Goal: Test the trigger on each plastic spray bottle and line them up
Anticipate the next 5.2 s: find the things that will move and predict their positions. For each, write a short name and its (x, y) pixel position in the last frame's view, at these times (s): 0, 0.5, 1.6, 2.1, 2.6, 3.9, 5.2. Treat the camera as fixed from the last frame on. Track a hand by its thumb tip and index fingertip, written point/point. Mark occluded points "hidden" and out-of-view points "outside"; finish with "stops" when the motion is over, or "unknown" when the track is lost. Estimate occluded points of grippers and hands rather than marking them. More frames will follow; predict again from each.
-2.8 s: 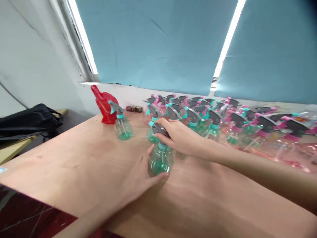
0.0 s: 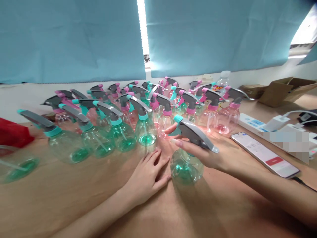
green spray bottle with grey head: (187, 159) (187, 160) (187, 159) (188, 160) (190, 159) (185, 158) (188, 149)
right hand: (174, 142)/(168, 134) (175, 143)/(168, 134) (176, 141)/(169, 134) (179, 139)/(184, 139) (177, 139)/(185, 142) (174, 143)/(163, 128) (181, 136)/(176, 132)

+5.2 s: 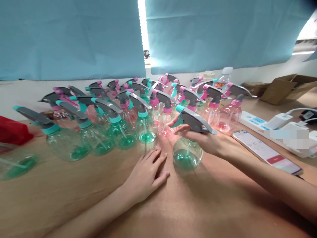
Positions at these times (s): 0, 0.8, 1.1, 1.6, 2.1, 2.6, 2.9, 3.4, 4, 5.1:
right hand: (182, 134)/(177, 130) (182, 135)/(173, 125) (180, 133)/(169, 126) (182, 134)/(172, 129) (179, 133)/(170, 128) (180, 133)/(172, 126) (179, 134)/(173, 124) (181, 135)/(174, 125) (188, 135)/(190, 134) (176, 134)/(170, 122)

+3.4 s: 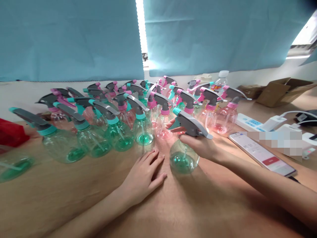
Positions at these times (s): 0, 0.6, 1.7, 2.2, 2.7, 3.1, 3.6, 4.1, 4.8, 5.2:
green spray bottle with grey head: (185, 150) (186, 151) (184, 150) (184, 150) (184, 150) (183, 150) (184, 151) (185, 152) (182, 154) (172, 160)
right hand: (177, 137)/(170, 127) (184, 137)/(186, 136) (172, 136)/(166, 124) (173, 141)/(165, 124) (173, 143)/(163, 121) (172, 141)/(164, 121) (175, 140)/(167, 127) (178, 142)/(174, 136) (173, 143)/(162, 123) (163, 149)/(157, 147)

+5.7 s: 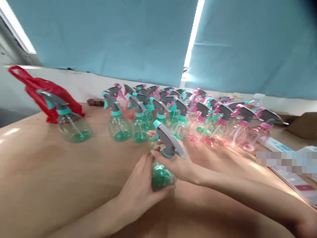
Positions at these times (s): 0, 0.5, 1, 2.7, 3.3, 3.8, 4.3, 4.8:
green spray bottle with grey head: (164, 167) (125, 146) (98, 131) (97, 125) stops
green spray bottle with grey head: (119, 124) (119, 124) (115, 126) (171, 169) (215, 161) (218, 154) stops
right hand: (154, 153)/(150, 137) (85, 157)/(92, 133) (106, 106)/(113, 99) (182, 184)/(173, 152) (220, 144)/(213, 131) (219, 132)/(216, 132) (222, 132)/(217, 136) (218, 133)/(210, 127)

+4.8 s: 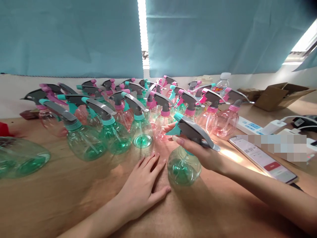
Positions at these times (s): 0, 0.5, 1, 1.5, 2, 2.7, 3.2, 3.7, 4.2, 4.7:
right hand: (174, 139)/(167, 131) (177, 146)/(166, 128) (177, 149)/(163, 128) (176, 149)/(164, 127) (177, 148)/(167, 136) (181, 149)/(170, 139) (178, 147)/(166, 129) (177, 147)/(166, 130) (178, 147)/(166, 129) (178, 148)/(164, 130)

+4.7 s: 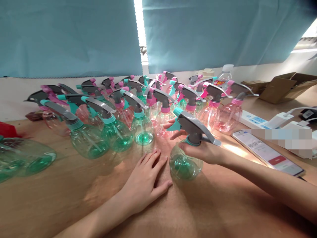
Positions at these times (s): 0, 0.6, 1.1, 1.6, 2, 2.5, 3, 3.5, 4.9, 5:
right hand: (178, 145)/(164, 126) (182, 145)/(170, 134) (185, 144)/(181, 137) (180, 142)/(168, 125) (179, 144)/(168, 123) (178, 143)/(167, 123) (180, 144)/(168, 132) (178, 144)/(166, 127) (181, 143)/(167, 131) (181, 143)/(166, 128)

